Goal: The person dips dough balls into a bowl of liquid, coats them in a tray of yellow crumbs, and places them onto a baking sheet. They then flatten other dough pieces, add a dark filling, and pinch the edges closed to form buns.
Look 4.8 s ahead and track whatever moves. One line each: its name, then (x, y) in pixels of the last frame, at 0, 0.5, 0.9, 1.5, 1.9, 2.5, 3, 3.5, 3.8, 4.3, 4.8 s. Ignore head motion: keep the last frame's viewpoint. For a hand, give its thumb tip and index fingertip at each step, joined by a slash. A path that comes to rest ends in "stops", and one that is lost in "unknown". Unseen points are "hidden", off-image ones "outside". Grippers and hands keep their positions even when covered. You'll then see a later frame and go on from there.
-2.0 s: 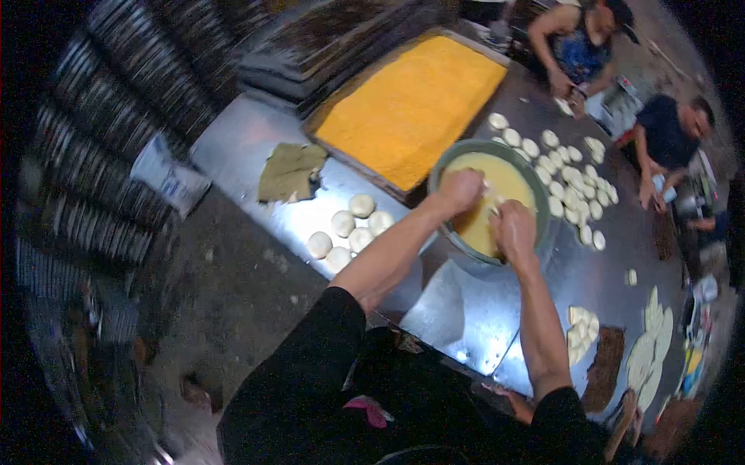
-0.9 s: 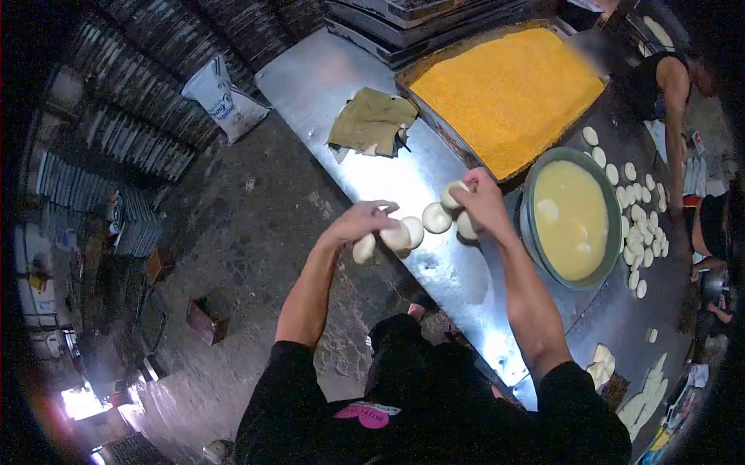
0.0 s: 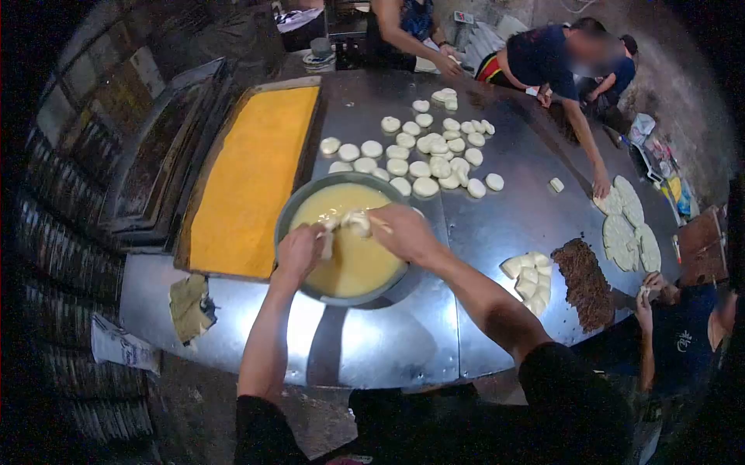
handful of dough balls: (456, 178) (462, 176) (458, 175) (448, 178) (447, 182) (347, 223) hidden hidden hidden hidden hidden
handful of dough balls: hidden hidden hidden hidden hidden hidden (358, 229) (374, 237) (385, 233) (399, 236) (310, 167)
left hand: (324, 242)/(319, 230) (453, 169)/(441, 162) (447, 168)/(429, 166) (450, 168)/(439, 161) (439, 177)/(429, 165) (332, 251)/(332, 216) (328, 211)/(321, 215) (337, 194)/(346, 206) (338, 201)/(346, 205) (341, 209)/(354, 208) (231, 145)/(246, 145)
right hand: (380, 226)/(376, 214) (470, 182)/(472, 174) (488, 172)/(490, 167) (460, 170)/(455, 166) (463, 186)/(450, 168) (368, 228)/(362, 203) (353, 213)/(369, 211) (350, 205)/(342, 212) (341, 208)/(341, 212) (345, 218)/(349, 212) (254, 138)/(250, 143)

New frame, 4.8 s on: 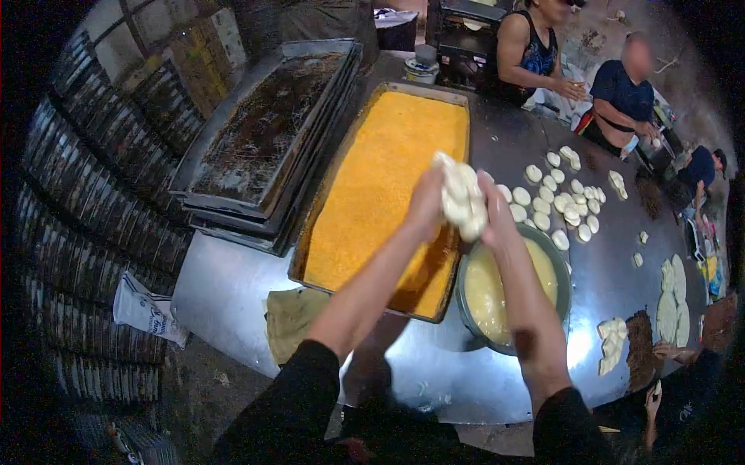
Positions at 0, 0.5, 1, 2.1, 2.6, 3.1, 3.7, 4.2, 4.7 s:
handful of dough balls: (461, 196) (425, 146) stops
handful of dough balls: hidden hidden (477, 287) (473, 227) (425, 134) stops
handful of dough balls: hidden hidden hidden hidden hidden hidden (492, 285) (513, 283) (469, 220)
left hand: (443, 166)/(452, 170) (515, 265)/(500, 241) (506, 269)/(494, 275) (464, 185)/(469, 187) (508, 251)/(507, 244) (515, 285)/(499, 288) (514, 257)/(509, 261) (530, 259)/(526, 259) (462, 184)/(463, 182)
right hand: (483, 173)/(464, 172) (530, 263)/(541, 256) (519, 277)/(504, 285) (494, 191)/(472, 193) (519, 247)/(522, 242) (516, 286)/(506, 292) (526, 261)/(508, 267) (545, 272)/(533, 264) (492, 198)/(473, 194)

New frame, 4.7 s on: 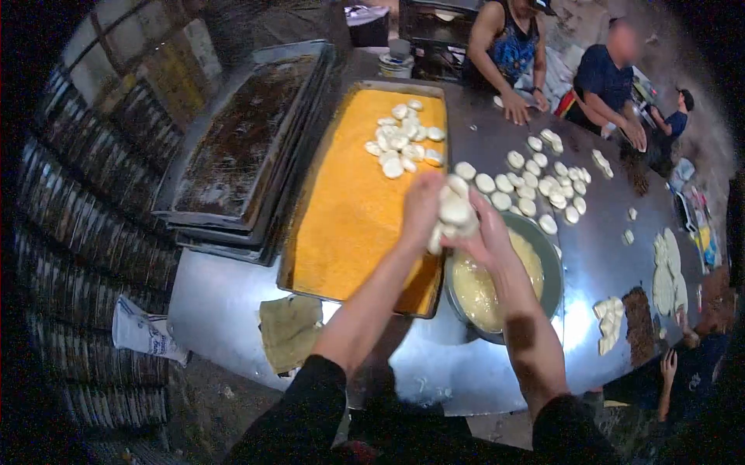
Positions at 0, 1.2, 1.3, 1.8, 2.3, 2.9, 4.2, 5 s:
handful of dough balls: (453, 213) (374, 175) (374, 175) (374, 175) (374, 175) (374, 175) hidden hidden
handful of dough balls: hidden hidden (474, 307) (496, 288) (446, 215) (365, 211) stops
left hand: (440, 179)/(442, 176) (483, 267)/(481, 277) (487, 265)/(481, 275) (517, 250)/(512, 256) (433, 178)/(436, 174) (473, 284)/(471, 277) (483, 298)/(469, 297) (483, 198)/(467, 199)
right hand: (472, 191)/(453, 188) (494, 281)/(482, 290) (493, 276)/(481, 284) (522, 260)/(504, 260) (468, 181)/(447, 186) (478, 299)/(479, 289) (511, 288)/(514, 279) (548, 237)/(553, 234)

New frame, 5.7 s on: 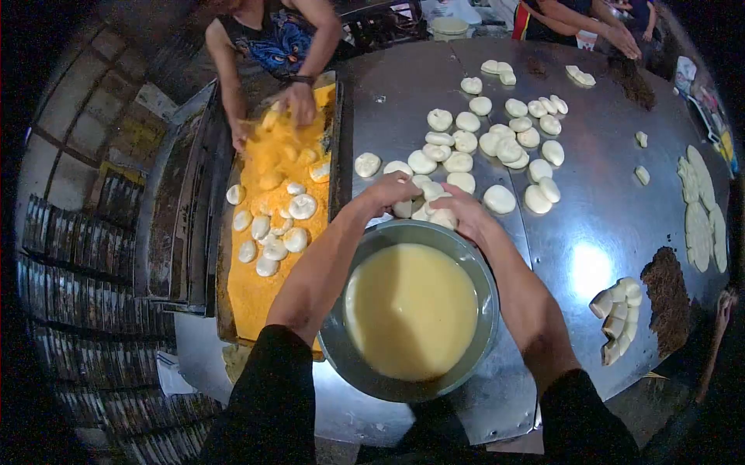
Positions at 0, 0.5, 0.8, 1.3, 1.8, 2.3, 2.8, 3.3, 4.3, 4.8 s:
handful of dough balls: (424, 202) (410, 278) (394, 326) hidden hidden hidden hidden hidden hidden hidden
handful of dough balls: (433, 164) (433, 164) (433, 164) (433, 164) (442, 174) (428, 171) (422, 168) (420, 297) hidden hidden
handful of dough balls: hidden hidden hidden hidden hidden (519, 164) (519, 164) (519, 164) (522, 178) (493, 148)
left hand: (419, 193)/(414, 187) (391, 270)/(395, 256) (376, 322)/(379, 312) (411, 231)/(416, 219) (387, 165)/(382, 157) (388, 158)/(382, 151) (404, 155)/(410, 145) (389, 322)/(399, 284) (509, 183)/(502, 167) (492, 123)/(481, 118)
right hand: (431, 204)/(431, 185) (418, 284)/(422, 239) (409, 318)/(414, 289) (478, 258)/(486, 250) (474, 173)/(481, 170) (447, 156)/(453, 146) (429, 168)/(422, 143) (406, 338)/(410, 288) (542, 183)/(542, 172) (517, 144)/(523, 128)

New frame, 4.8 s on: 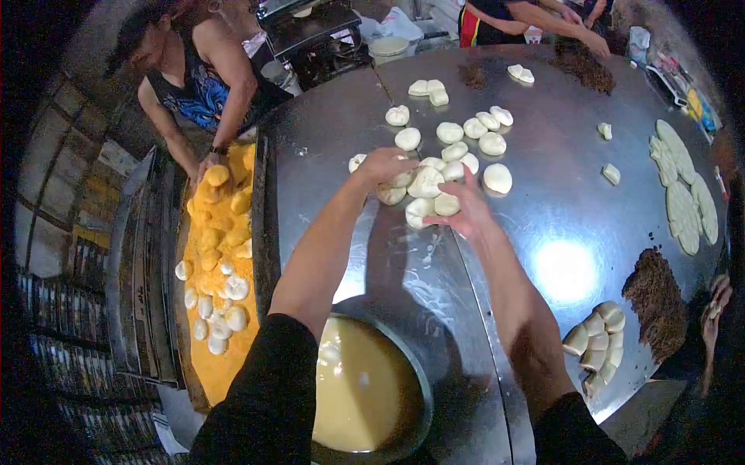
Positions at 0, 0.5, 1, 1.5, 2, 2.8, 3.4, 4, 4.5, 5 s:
handful of dough balls: (424, 189) (419, 260) (347, 393) (349, 396) (349, 396) hidden hidden hidden hidden hidden
white dough ball: (359, 164) (359, 164) (359, 164) (360, 196) (364, 169) hidden hidden hidden hidden hidden
white dough ball: hidden (427, 177) (427, 177) (428, 175) (452, 213) hidden hidden hidden hidden hidden
handful of dough balls: hidden hidden hidden hidden hidden (372, 356) (374, 344) (365, 354) (373, 342) (384, 379)
left hand: (415, 162)/(405, 157) (395, 265)/(397, 245) (309, 421)/(314, 393) (344, 203)/(339, 203) (362, 160)/(353, 155) (318, 403)/(307, 373) (316, 394)/(296, 341) (307, 382)/(322, 372) (298, 388)/(316, 374) (301, 427)/(315, 405)
right hand: (444, 187)/(454, 160) (441, 285)/(446, 224) (347, 422)/(350, 378) (433, 182)/(432, 163) (475, 200)/(452, 200) (345, 422)/(335, 377) (346, 381)/(370, 344) (328, 371)/(327, 367) (326, 390)/(316, 378) (318, 436)/(311, 411)

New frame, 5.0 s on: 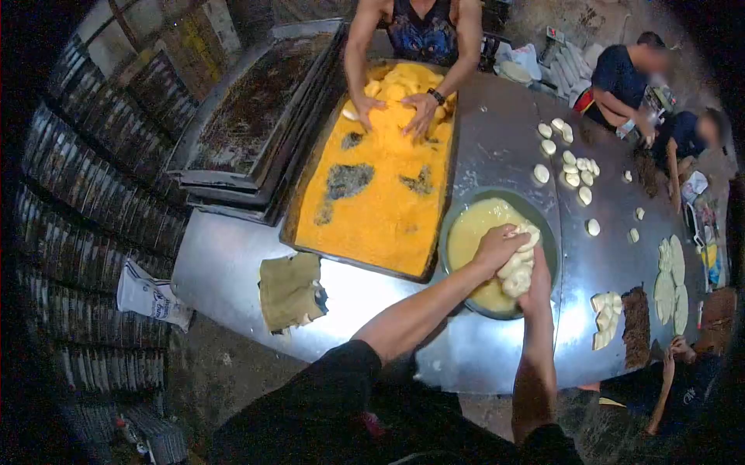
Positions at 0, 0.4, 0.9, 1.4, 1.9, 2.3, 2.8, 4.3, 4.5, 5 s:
handful of dough balls: (518, 260) (414, 207) (377, 186) stops
handful of dough balls: hidden hidden hidden hidden (489, 247) (515, 245) (450, 215) (391, 207) stops
left hand: (529, 240)/(523, 237) (392, 181)/(400, 184) (502, 232)/(496, 209) (496, 241)/(484, 250) (500, 220)/(497, 224) (519, 223)/(516, 226) (443, 185)/(442, 184) (489, 253)/(476, 261) (487, 241)/(483, 249) (486, 247)/(472, 249)
right hand: (539, 248)/(521, 240) (423, 182)/(408, 185) (514, 225)/(522, 222) (504, 254)/(504, 259) (513, 232)/(498, 235) (531, 240)/(522, 232) (461, 202)/(455, 192) (483, 261)/(473, 267) (482, 254)/(467, 263) (493, 246)/(471, 251)

